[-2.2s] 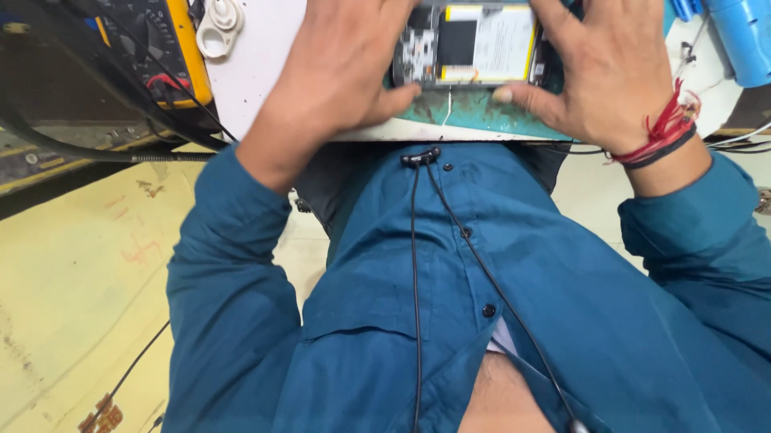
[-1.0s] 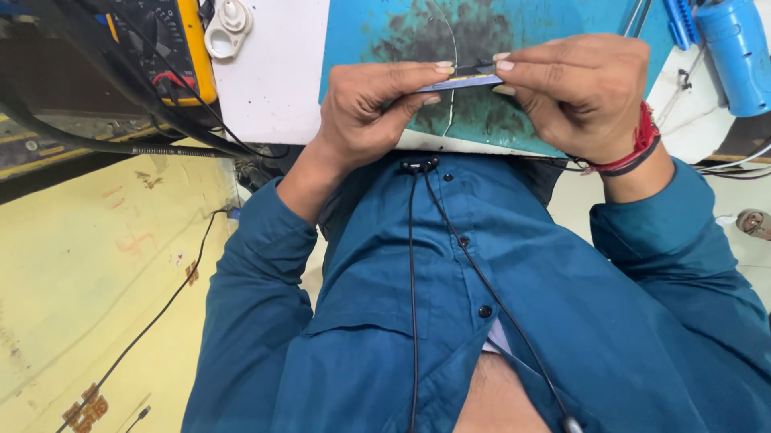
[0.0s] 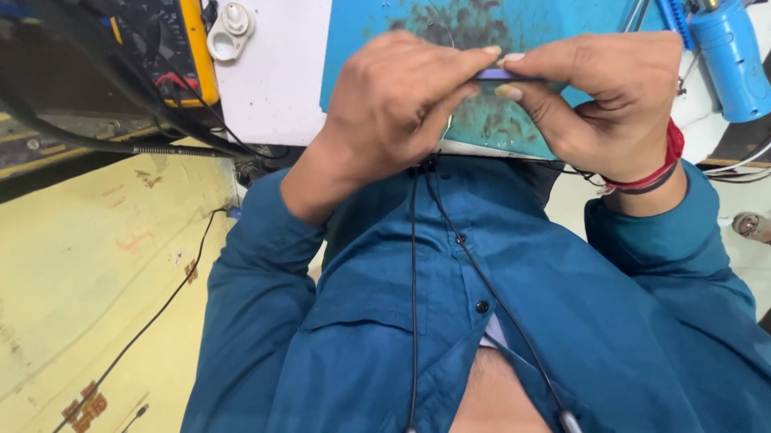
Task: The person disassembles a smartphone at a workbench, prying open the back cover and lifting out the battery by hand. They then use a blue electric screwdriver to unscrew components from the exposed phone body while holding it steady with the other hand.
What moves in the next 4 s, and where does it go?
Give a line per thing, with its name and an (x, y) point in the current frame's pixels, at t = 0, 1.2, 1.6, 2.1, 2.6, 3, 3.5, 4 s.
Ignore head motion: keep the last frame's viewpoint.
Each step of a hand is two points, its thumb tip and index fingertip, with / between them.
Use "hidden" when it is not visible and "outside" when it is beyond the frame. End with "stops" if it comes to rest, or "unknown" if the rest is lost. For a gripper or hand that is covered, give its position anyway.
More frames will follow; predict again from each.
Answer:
opened smartphone: (496, 76) (516, 70) (477, 39) (464, 18) (420, 18) (413, 23) (405, 32) (465, 70)
blue electric screwdriver: (730, 60) (730, 60) (730, 60) (730, 60) (730, 60) (730, 60) (730, 60) (721, 47)
left hand: (460, 95)/(476, 44) (479, 75)/(503, 47) (450, 36)/outside (428, 21)/(430, 3) (367, 24)/outside (361, 38)/(357, 2) (388, 67)/(385, 38) (486, 124)/(503, 81)
right hand: (521, 78)/(531, 61) (528, 83)/(539, 55) (503, 61)/(509, 30) (504, 44)/outside (480, 67)/(501, 26) (470, 74)/(498, 28) (496, 74)/(519, 11) (697, 87)/(748, 53)

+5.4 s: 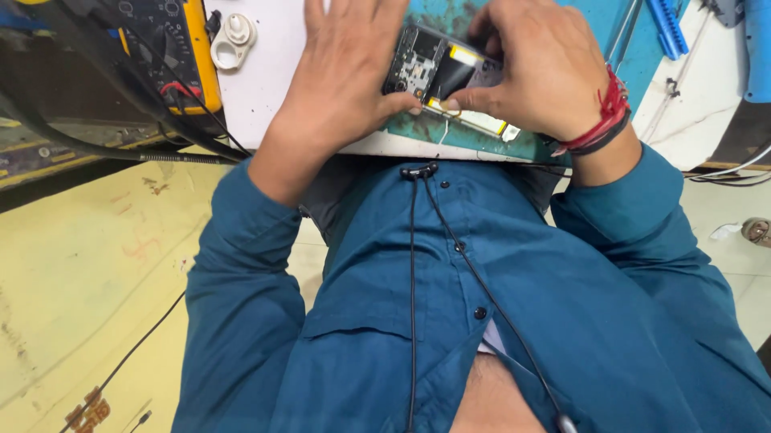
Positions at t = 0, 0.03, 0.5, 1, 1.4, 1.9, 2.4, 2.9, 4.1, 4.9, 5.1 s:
opened smartphone: (460, 82) (458, 82) (631, 25) (579, 52) (512, 73) (506, 115) (508, 113) (496, 59) (486, 77) (486, 68) (476, 68)
blue electric screwdriver: (760, 51) (760, 51) (760, 51) (760, 51) (760, 51) (760, 51) (760, 51) (760, 51) outside (616, 137) (604, 140)
left hand: (415, 106)/outside (414, 108)/outside (503, 175)/(513, 63) unknown
right hand: (453, 103)/(479, 39) (453, 106)/(478, 47) outside (618, 40)/(632, 35) (549, 103)/(562, 40) (544, 128)/(549, 96) (547, 126)/(550, 91) (546, 42)/(530, 27) (767, 65)/(767, 52) (594, 144)/(634, 116) (578, 147)/(620, 125)

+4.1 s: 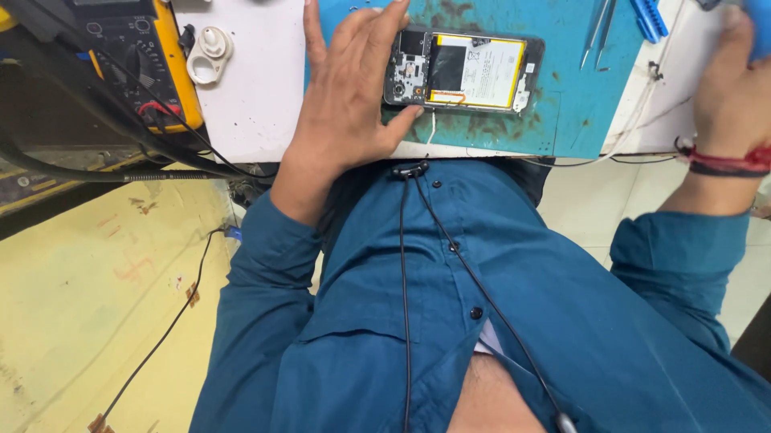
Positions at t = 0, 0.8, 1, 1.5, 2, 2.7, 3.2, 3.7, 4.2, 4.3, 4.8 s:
blue electric screwdriver: (757, 24) (595, 124) (584, 127) (574, 131) (579, 130) (580, 128) (584, 126) (585, 125) (581, 125) stops
left hand: (414, 112)/(396, 4) (461, 107)/(443, 24) (488, 106)/(496, 26) (480, 98)/(522, 31) stops
right hand: (737, 42)/(737, 29) (575, 131)/(612, 101) (560, 135)/(600, 111) (552, 141)/(586, 122) (557, 140)/(594, 121) (558, 137)/(596, 119) (563, 133)/(598, 117) (565, 133)/(600, 116) (563, 135)/(596, 118) stops

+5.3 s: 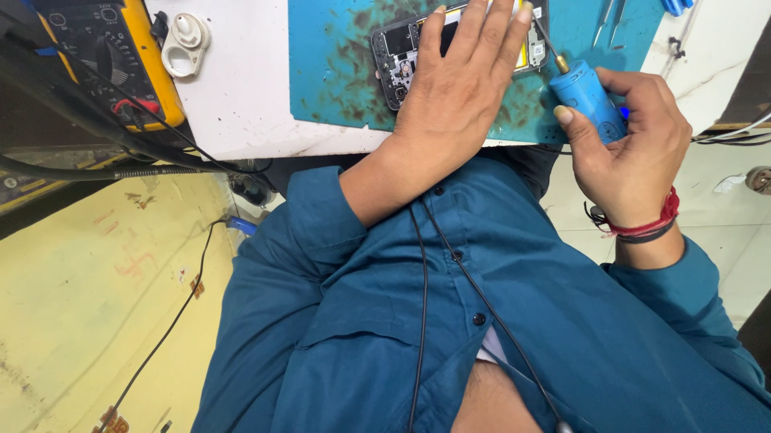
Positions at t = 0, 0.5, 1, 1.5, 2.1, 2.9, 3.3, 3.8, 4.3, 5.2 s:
opened smartphone: (455, 51) (462, 40) (437, 37) (433, 33) (440, 33) (441, 50) (444, 49) stops
blue electric screwdriver: (589, 102) (596, 95) (593, 123) (580, 131) (575, 132) (573, 135) (563, 139) (559, 149) (561, 152) (552, 156)
left hand: (486, 77)/(517, 8) (490, 78)/outside (440, 75)/outside (436, 67)/(421, 3) (453, 66)/outside (417, 98)/(383, 29) (425, 99)/(388, 30) (428, 102)/(390, 30) (432, 101)/(396, 25) (431, 102)/(396, 31)
right hand: (566, 112)/(602, 88) (570, 106)/(607, 80) (567, 136)/(604, 107) (554, 142)/(589, 116) (549, 139)/(586, 117) (549, 141)/(587, 121) (540, 146)/(577, 127) (536, 154)/(571, 133) (536, 156)/(574, 136) (529, 162)/(563, 139)

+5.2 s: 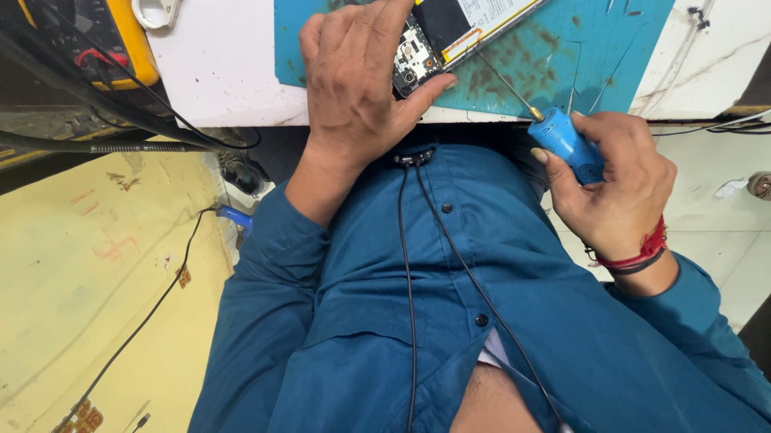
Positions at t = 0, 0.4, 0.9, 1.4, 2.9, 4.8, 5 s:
opened smartphone: (458, 24) (458, 24) (457, 31) (460, 33) (473, 30) outside outside
blue electric screwdriver: (566, 144) (558, 148) (560, 151) (563, 153) (609, 139) (448, 91) (450, 90)
left hand: (437, 85)/outside (438, 85)/outside (444, 85)/outside (445, 88)/outside (444, 87)/outside (479, 85)/(466, 20) (481, 87)/(466, 22)
right hand: (542, 152)/(579, 125) (534, 156)/(570, 132) (532, 156)/(571, 135) (539, 160)/(571, 137) (581, 153)/(625, 126) unknown

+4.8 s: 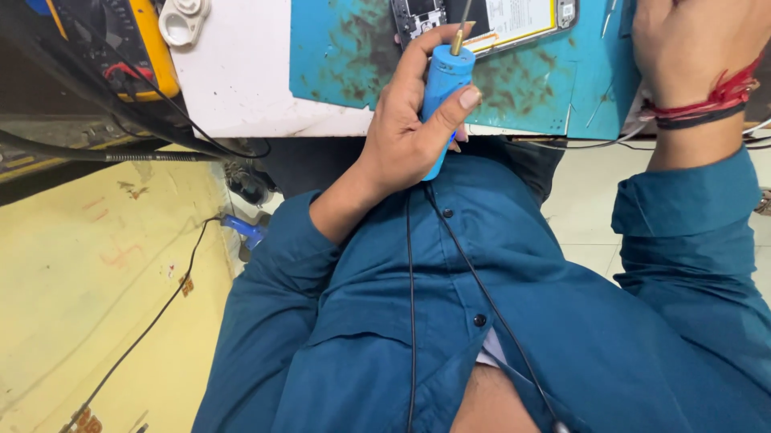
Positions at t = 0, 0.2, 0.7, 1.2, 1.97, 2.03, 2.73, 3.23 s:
blue electric screwdriver: (443, 102) (445, 101) (456, 97) (464, 93) (446, 113) (446, 121) (418, 173) (400, 195)
blue-handled cleaning brush: hidden hidden hidden (539, 52) (589, 21) (500, 85) (627, 17) hidden
left hand: (472, 96)/(459, 37) (474, 99)/(459, 39) (484, 102)/(473, 39) (487, 109)/(480, 43) (462, 127)/(453, 74) (468, 133)/(464, 88) (427, 128)/(468, 159) (448, 203)/(441, 192)

